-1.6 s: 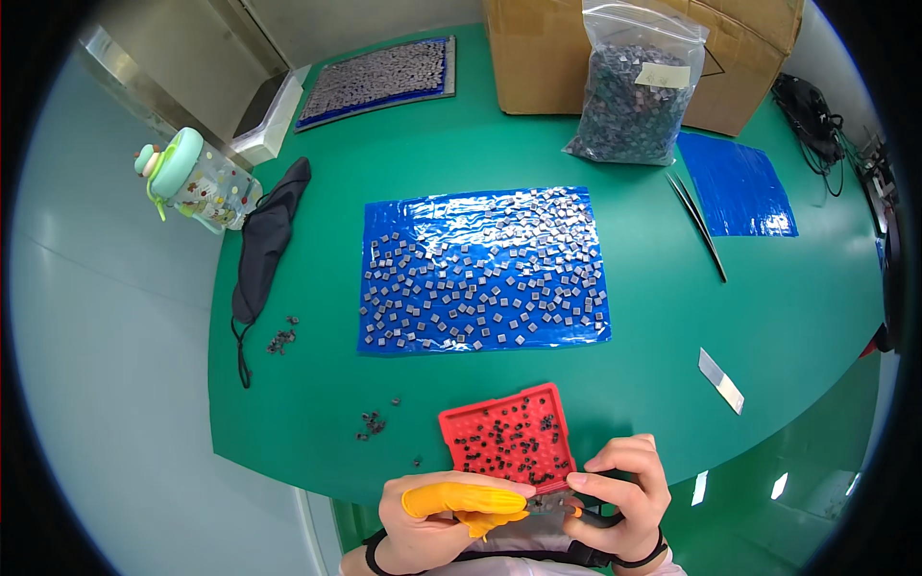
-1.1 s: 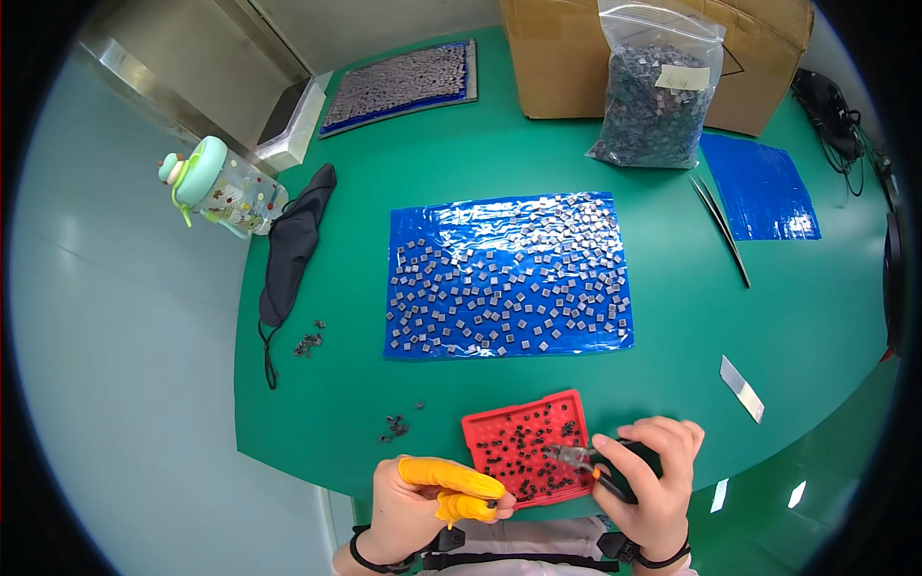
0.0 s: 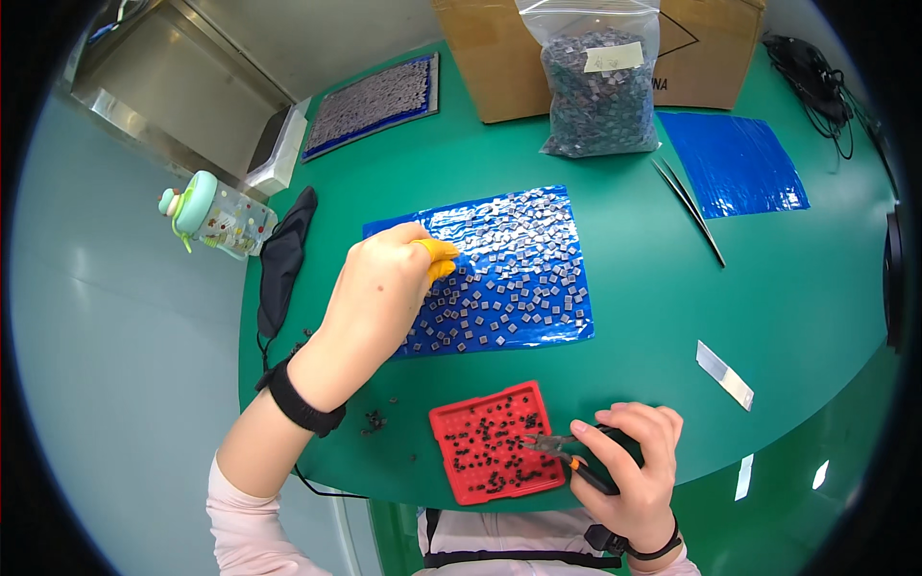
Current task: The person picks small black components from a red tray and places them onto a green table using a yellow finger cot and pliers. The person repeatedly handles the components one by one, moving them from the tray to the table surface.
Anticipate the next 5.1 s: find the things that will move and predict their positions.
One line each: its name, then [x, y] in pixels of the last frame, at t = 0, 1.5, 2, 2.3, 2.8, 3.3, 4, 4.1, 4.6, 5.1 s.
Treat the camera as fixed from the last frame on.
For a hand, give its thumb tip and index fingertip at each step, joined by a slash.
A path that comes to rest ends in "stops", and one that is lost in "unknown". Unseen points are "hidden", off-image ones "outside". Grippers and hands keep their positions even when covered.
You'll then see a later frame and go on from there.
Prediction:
pliers with black and orange handles: [572, 452] [583, 445] [577, 443] [576, 442] [578, 443] [547, 486] [542, 503] [544, 505] [545, 516] [552, 517]
left hand: [433, 270]/[443, 250] [360, 444]/[356, 425] [400, 489]/[385, 475] [451, 498]/[438, 478] [454, 487]/[454, 469] [458, 499]/[450, 473] [484, 505]/[482, 484] [484, 507]/[481, 484] [477, 513]/[474, 491] [482, 515]/[484, 496]
right hand: [585, 468]/[580, 431] [594, 464]/[590, 425] [589, 461]/[583, 425] [582, 458]/[579, 422] [589, 460]/[581, 426] [557, 500]/[541, 463] [550, 508]/[531, 478] [552, 509]/[532, 482] [544, 521]/[528, 497] [550, 518]/[535, 496]

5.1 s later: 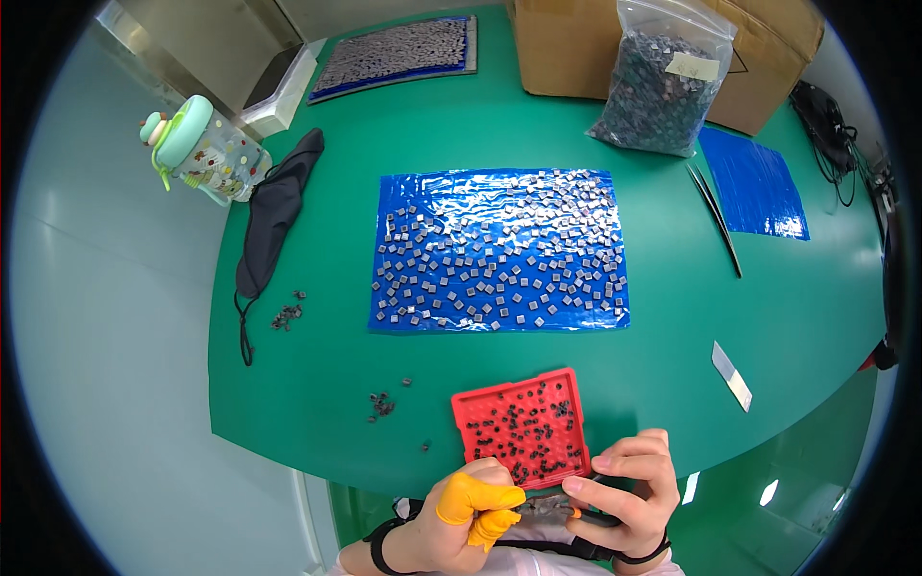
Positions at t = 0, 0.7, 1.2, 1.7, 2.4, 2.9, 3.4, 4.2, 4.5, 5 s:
pliers with black and orange handles: [573, 508] [573, 513] [575, 514] [581, 509] [579, 508] [584, 508] [599, 434] [607, 433] stops
small dark square component: [516, 510] [518, 513] [519, 512] hidden hidden [516, 506] [489, 500] hidden hidden hidden
left hand: [514, 511]/[518, 491] [534, 524]/[532, 495] [511, 505]/[511, 493] [519, 510]/[526, 489] [507, 513]/[519, 497] [517, 502]/[516, 480] [477, 508]/[479, 476] [524, 342]/[538, 315] [521, 342]/[545, 310] [337, 422]/[337, 394]
right hand: [565, 509]/[565, 488] [565, 511]/[563, 494] [571, 513]/[569, 495] [572, 509]/[575, 488] [571, 509]/[575, 483] [576, 508]/[581, 486] [609, 452]/[610, 415] [610, 453]/[622, 413] [603, 452]/[619, 410] [618, 456]/[629, 415]

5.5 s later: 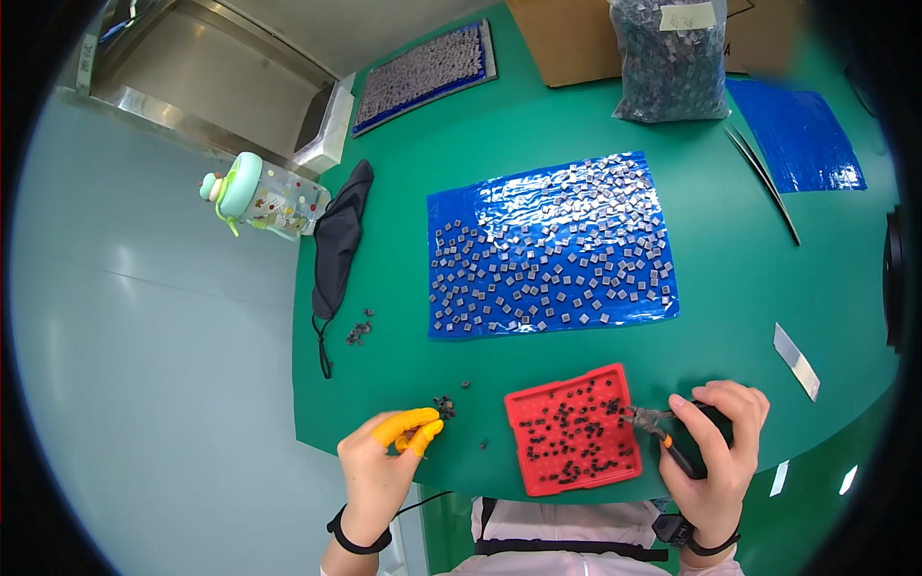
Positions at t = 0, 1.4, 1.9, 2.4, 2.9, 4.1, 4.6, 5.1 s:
pliers with black and orange handles: [670, 429] [634, 500] [637, 504] [637, 507] [639, 505] [644, 503] stops
left hand: [429, 427]/[426, 416] [568, 501]/[555, 446] [571, 506]/[562, 488] [575, 507]/[577, 502] [583, 508]/[577, 486] [588, 509]/[585, 484] [574, 492]/[586, 479] [594, 494]/[592, 468]
right hand: [676, 449]/[681, 407] [630, 502]/[631, 473] [633, 506]/[633, 481] [621, 515]/[631, 484] [625, 512]/[634, 481] [628, 508]/[640, 482] [634, 505]/[644, 476] [637, 501]/[646, 475]

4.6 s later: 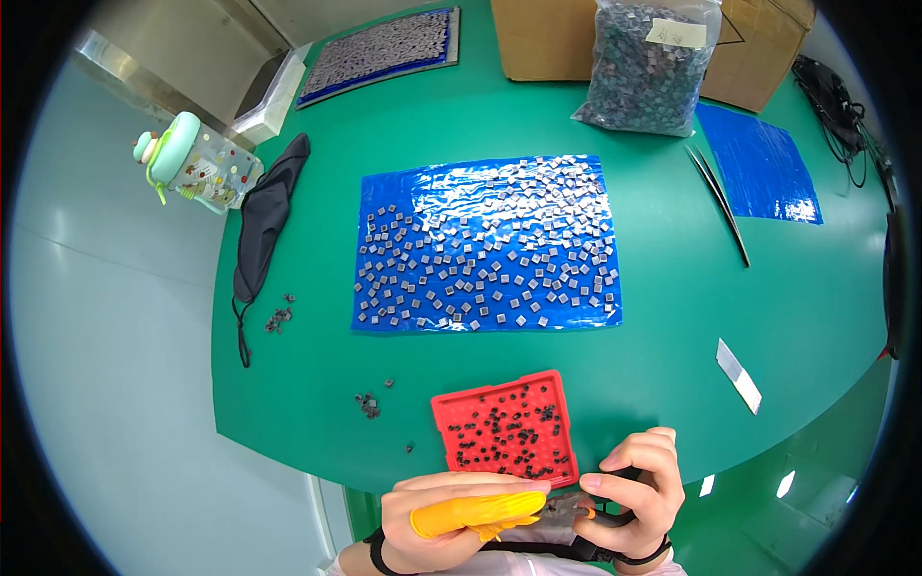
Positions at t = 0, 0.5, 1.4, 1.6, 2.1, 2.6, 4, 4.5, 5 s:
pliers with black and orange handles: [586, 508] [586, 506] [580, 472] [573, 465] [586, 467] [577, 468] [575, 474] [558, 511] [558, 503]
left hand: [511, 500]/[524, 487] [533, 503]/[530, 477] [495, 496]/[494, 475] [467, 490]/[477, 469] [501, 351]/[523, 323] [515, 346]/[527, 323] [384, 478]/[369, 464] [485, 511]/[471, 479] [483, 505]/[464, 468]
right hand: [573, 511]/[584, 484] [575, 507]/[586, 483] [588, 483]/[584, 455] [588, 479]/[578, 446] [588, 479]/[596, 446] [581, 482]/[588, 446] [581, 487]/[583, 453] [558, 511]/[552, 486] [557, 505]/[553, 476]

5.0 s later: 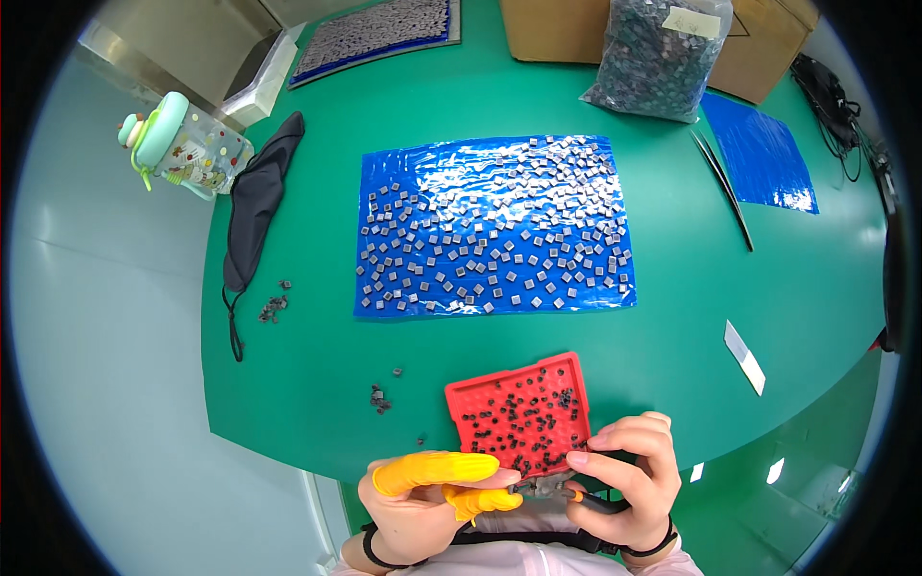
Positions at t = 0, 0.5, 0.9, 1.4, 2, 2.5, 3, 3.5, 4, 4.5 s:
small dark square component: [514, 488] [518, 483] [524, 484] [522, 492] [519, 500] [520, 498] [521, 496] [525, 499] [530, 501] [506, 492]
left hand: [505, 497]/[486, 459] [504, 475]/[482, 453] [520, 485]/[503, 451] [522, 489]/[529, 475] [507, 500]/[518, 482] [529, 500]/[528, 467] [503, 502]/[520, 480] [505, 485]/[510, 454] [529, 504]/[517, 480] [507, 494]/[507, 462]

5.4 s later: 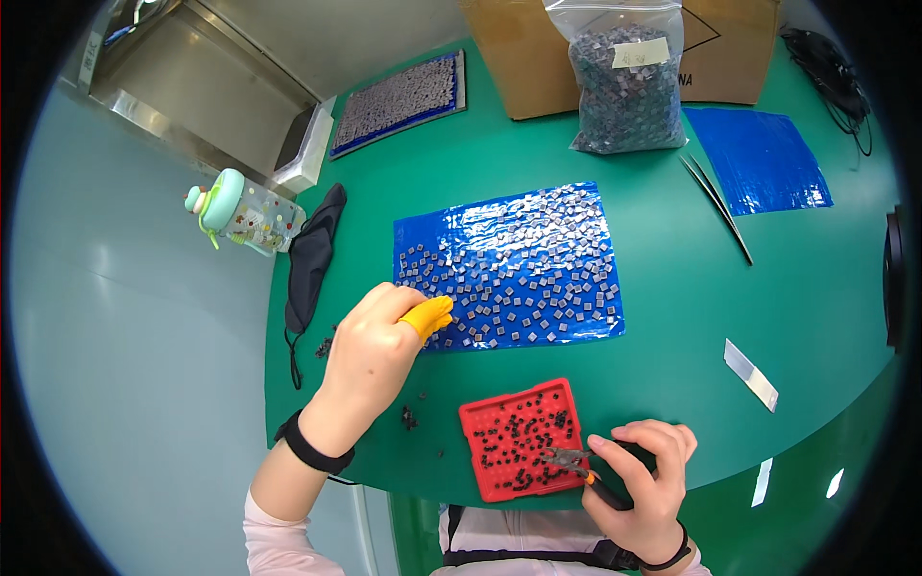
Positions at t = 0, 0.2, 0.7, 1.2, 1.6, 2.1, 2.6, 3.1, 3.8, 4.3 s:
pliers with black and orange handles: [591, 467] [591, 466] [588, 466] [589, 464] [592, 465] [594, 461] [589, 464] [560, 512] [571, 509] [573, 509]
small dark square component: hidden hidden hidden hidden hidden [416, 410] [455, 457] [503, 510] [513, 507] [514, 505]
left hand: [428, 330]/[433, 309] [438, 327]/[443, 308] [421, 325]/[439, 302] [442, 338]/[448, 316] [388, 408]/[391, 386] [407, 420]/[403, 403] [382, 459]/[370, 454] [501, 508]/[492, 492] [498, 496]/[503, 485] [493, 488]/[498, 480]
right hand: [601, 484]/[596, 445] [600, 483]/[597, 445] [598, 485]/[594, 446] [598, 485]/[595, 444] [603, 482]/[599, 442] [603, 479]/[599, 440] [597, 481]/[595, 442] [557, 518]/[550, 489] [570, 511]/[559, 486] [569, 515]/[559, 485]

